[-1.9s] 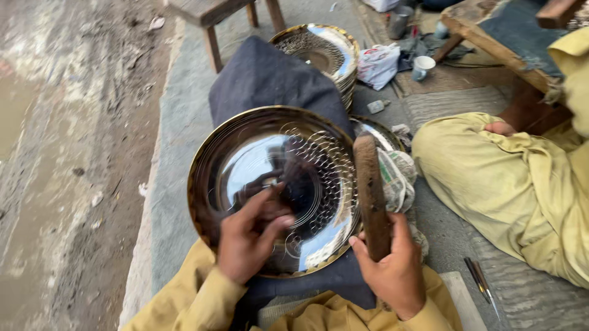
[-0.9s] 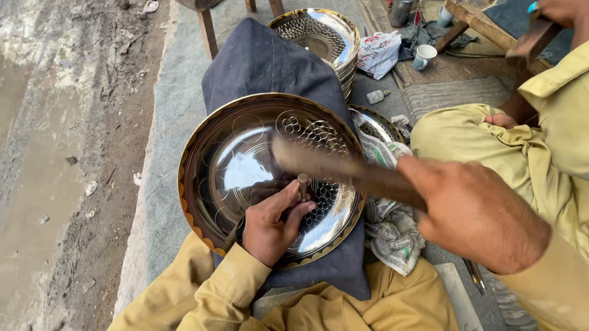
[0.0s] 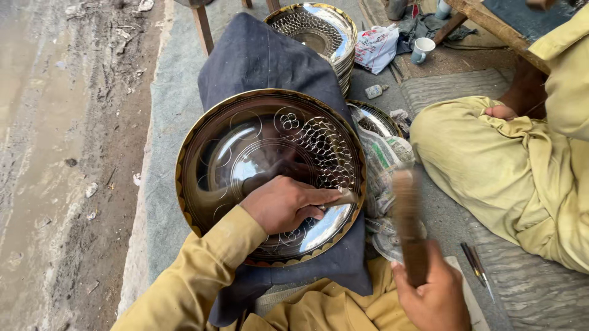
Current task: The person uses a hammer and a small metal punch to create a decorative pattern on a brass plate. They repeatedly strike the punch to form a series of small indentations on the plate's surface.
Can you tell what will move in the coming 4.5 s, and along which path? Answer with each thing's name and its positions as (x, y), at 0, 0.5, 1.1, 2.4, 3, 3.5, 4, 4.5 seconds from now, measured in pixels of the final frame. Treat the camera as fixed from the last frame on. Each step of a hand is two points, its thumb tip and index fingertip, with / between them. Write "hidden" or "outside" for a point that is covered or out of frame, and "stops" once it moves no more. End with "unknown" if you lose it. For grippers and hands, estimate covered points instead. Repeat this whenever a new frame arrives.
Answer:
wooden mallet stick: (410, 234) (360, 178) (410, 216) (381, 211) (402, 231) (391, 241) (380, 238) (414, 212)
small metal punch: (338, 199) (235, 205) (318, 192) (307, 201) (338, 202) (336, 211) (336, 201) (325, 196)
shiny brass plate with partial pattern: (271, 177) (267, 182) (274, 181) (279, 173) (278, 174) (275, 171) (280, 170) (280, 170)
left hand: (323, 216)/(340, 193) (250, 211)/(244, 185) (313, 213)/(322, 184) (310, 215)/(310, 198) (323, 219)/(347, 196) (317, 222)/(335, 203) (317, 209)/(345, 202) (302, 207)/(327, 189)
right hand: (394, 264)/(407, 252) (349, 218)/(363, 196) (415, 242)/(429, 217) (417, 244)/(406, 207) (394, 264)/(415, 251) (390, 264)/(406, 254) (364, 275)/(383, 256) (405, 237)/(423, 220)

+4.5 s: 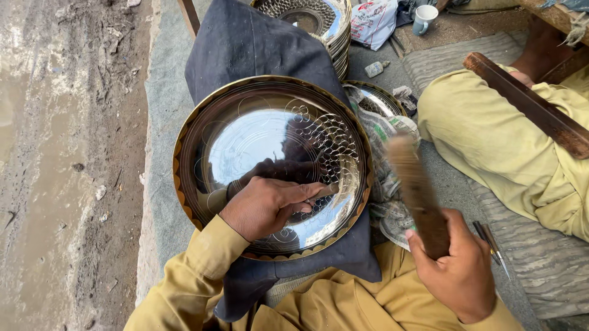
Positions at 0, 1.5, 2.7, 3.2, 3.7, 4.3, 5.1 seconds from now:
wooden mallet stick: (421, 202) (380, 201) (348, 166) (355, 177) (372, 219) (390, 213) (323, 156)
small metal punch: (323, 192) (306, 192) (274, 188) (286, 193) (298, 197) (297, 189) (265, 186)
left hand: (300, 205)/(325, 184) (298, 207)/(306, 184) (282, 204)/(277, 183) (275, 208)/(259, 212) (298, 215)/(302, 194) (291, 211)/(297, 181) (278, 205)/(271, 185)
right hand: (412, 229)/(431, 210) (411, 228)/(410, 212) (386, 203)/(383, 175) (346, 188)/(333, 167) (397, 248)/(395, 219) (390, 252)/(407, 225) (366, 191)/(357, 154)

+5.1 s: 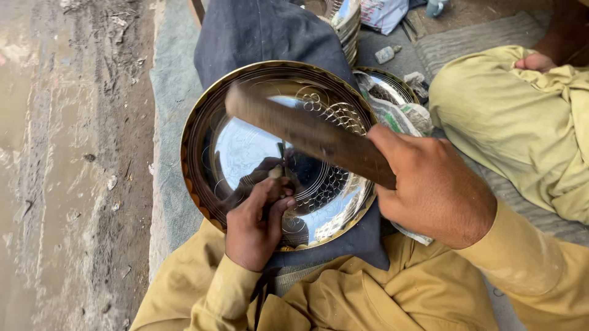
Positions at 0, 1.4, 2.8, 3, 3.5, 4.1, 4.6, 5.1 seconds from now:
wooden mallet stick: (336, 147) (390, 214) (313, 165) (334, 162) (363, 194) (358, 257) (363, 183) (318, 160)
small metal punch: (276, 178) (301, 182) (239, 210) (252, 192) (291, 193) (320, 222) (277, 184) (243, 195)
left hand: (289, 198)/(282, 177) (296, 207)/(304, 174) (273, 209)/(257, 213) (278, 204)/(266, 195) (291, 208)/(292, 183) (284, 220)/(325, 216) (283, 208)/(280, 180) (275, 201)/(260, 201)
right hand: (380, 183)/(372, 145) (394, 254)/(412, 235) (281, 184)/(277, 163) (351, 172)/(332, 152) (407, 224)/(395, 194) (359, 281)/(381, 259) (393, 212)/(386, 177) (327, 175)/(310, 144)

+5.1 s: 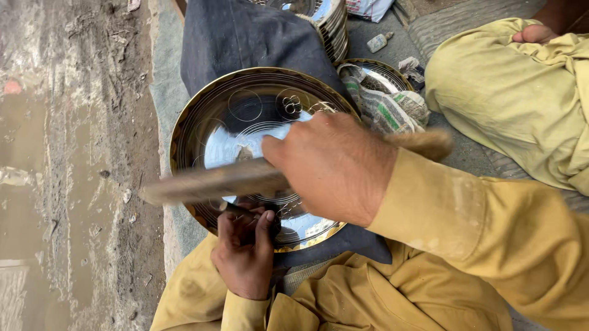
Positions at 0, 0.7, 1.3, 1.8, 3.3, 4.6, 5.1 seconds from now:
wooden mallet stick: (299, 169) (337, 159) (361, 194) (412, 210) (356, 167) (378, 243) (397, 235)
small metal punch: (236, 210) (242, 217) (267, 203) (312, 211) (241, 216) (318, 223) (327, 228)
left hand: (268, 213)/(252, 213) (269, 217)/(253, 217) (285, 220)/(278, 202) (300, 235)/(310, 204) (271, 223)/(246, 212) (301, 235)/(330, 213) (304, 243)/(328, 224)
right hand: (310, 183)/(289, 155) (305, 176)/(306, 160) (398, 213)/(377, 184) (395, 242)/(420, 240) (337, 181)/(317, 159) (384, 271)/(399, 243) (390, 270)/(407, 257)

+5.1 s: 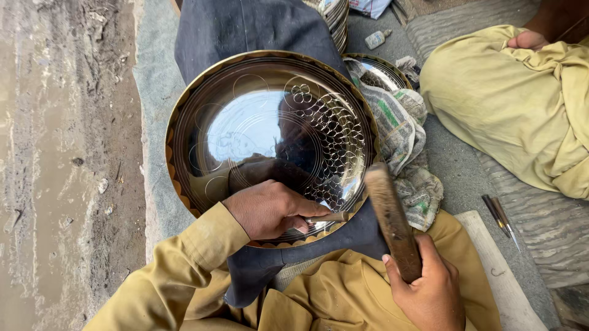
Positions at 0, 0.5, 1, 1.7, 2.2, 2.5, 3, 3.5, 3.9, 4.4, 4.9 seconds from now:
wooden mallet stick: (395, 227) (384, 243) (398, 233) (376, 208) (329, 148) (352, 152) (382, 201) (401, 218) (417, 236) (357, 178) (330, 137)
small metal punch: (329, 218) (326, 215) (332, 219) (308, 199) (250, 203) (255, 197) (304, 197) (326, 208) (335, 213) (294, 193) (259, 198)
left hand: (306, 232)/(330, 214) (308, 226)/(329, 208) (315, 230)/(336, 212) (301, 220)/(305, 193) (283, 214)/(263, 214) (285, 215)/(269, 203) (304, 217)/(306, 187) (313, 225)/(336, 200) (307, 222)/(336, 206) (295, 214)/(294, 184) (287, 209)/(265, 204)
right hand: (388, 261)/(404, 249) (387, 267)/(401, 251) (394, 267)/(411, 247) (400, 235)/(398, 208) (360, 162)/(334, 128) (369, 165)/(343, 147) (412, 225)/(400, 190) (396, 255)/(414, 228) (397, 264)/(408, 244) (397, 201)/(382, 174) (366, 156)/(339, 128)

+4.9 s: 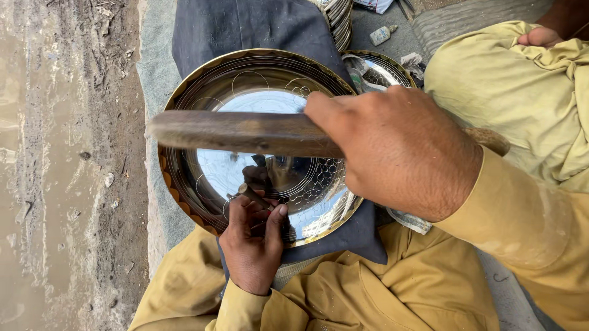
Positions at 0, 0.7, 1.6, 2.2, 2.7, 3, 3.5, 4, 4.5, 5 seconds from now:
wooden mallet stick: (322, 136) (408, 196) (358, 183) (332, 134) (355, 165) (397, 207) (420, 216) (357, 178) (358, 147) (355, 132)
small metal punch: (253, 197) (317, 197) (274, 195) (241, 202) (252, 174) (317, 198) (321, 197) (266, 194) hidden hidden
left hand: (282, 208)/(260, 202) (302, 216)/(320, 191) (285, 207)/(278, 181) (274, 204)/(254, 202) (277, 195)/(268, 178) (297, 212)/(322, 186) (299, 211)/(320, 188) (280, 202)/(275, 188) (270, 207)/(251, 207) (270, 204)/(249, 199)
right hand: (359, 156)/(332, 127) (415, 243)/(428, 224) (402, 201)/(383, 168) (325, 166)/(306, 118) (391, 191)/(389, 158) (412, 240)/(421, 210) (403, 247)/(412, 225) (390, 189)/(368, 162) (289, 187)/(287, 163) (296, 188)/(306, 168)

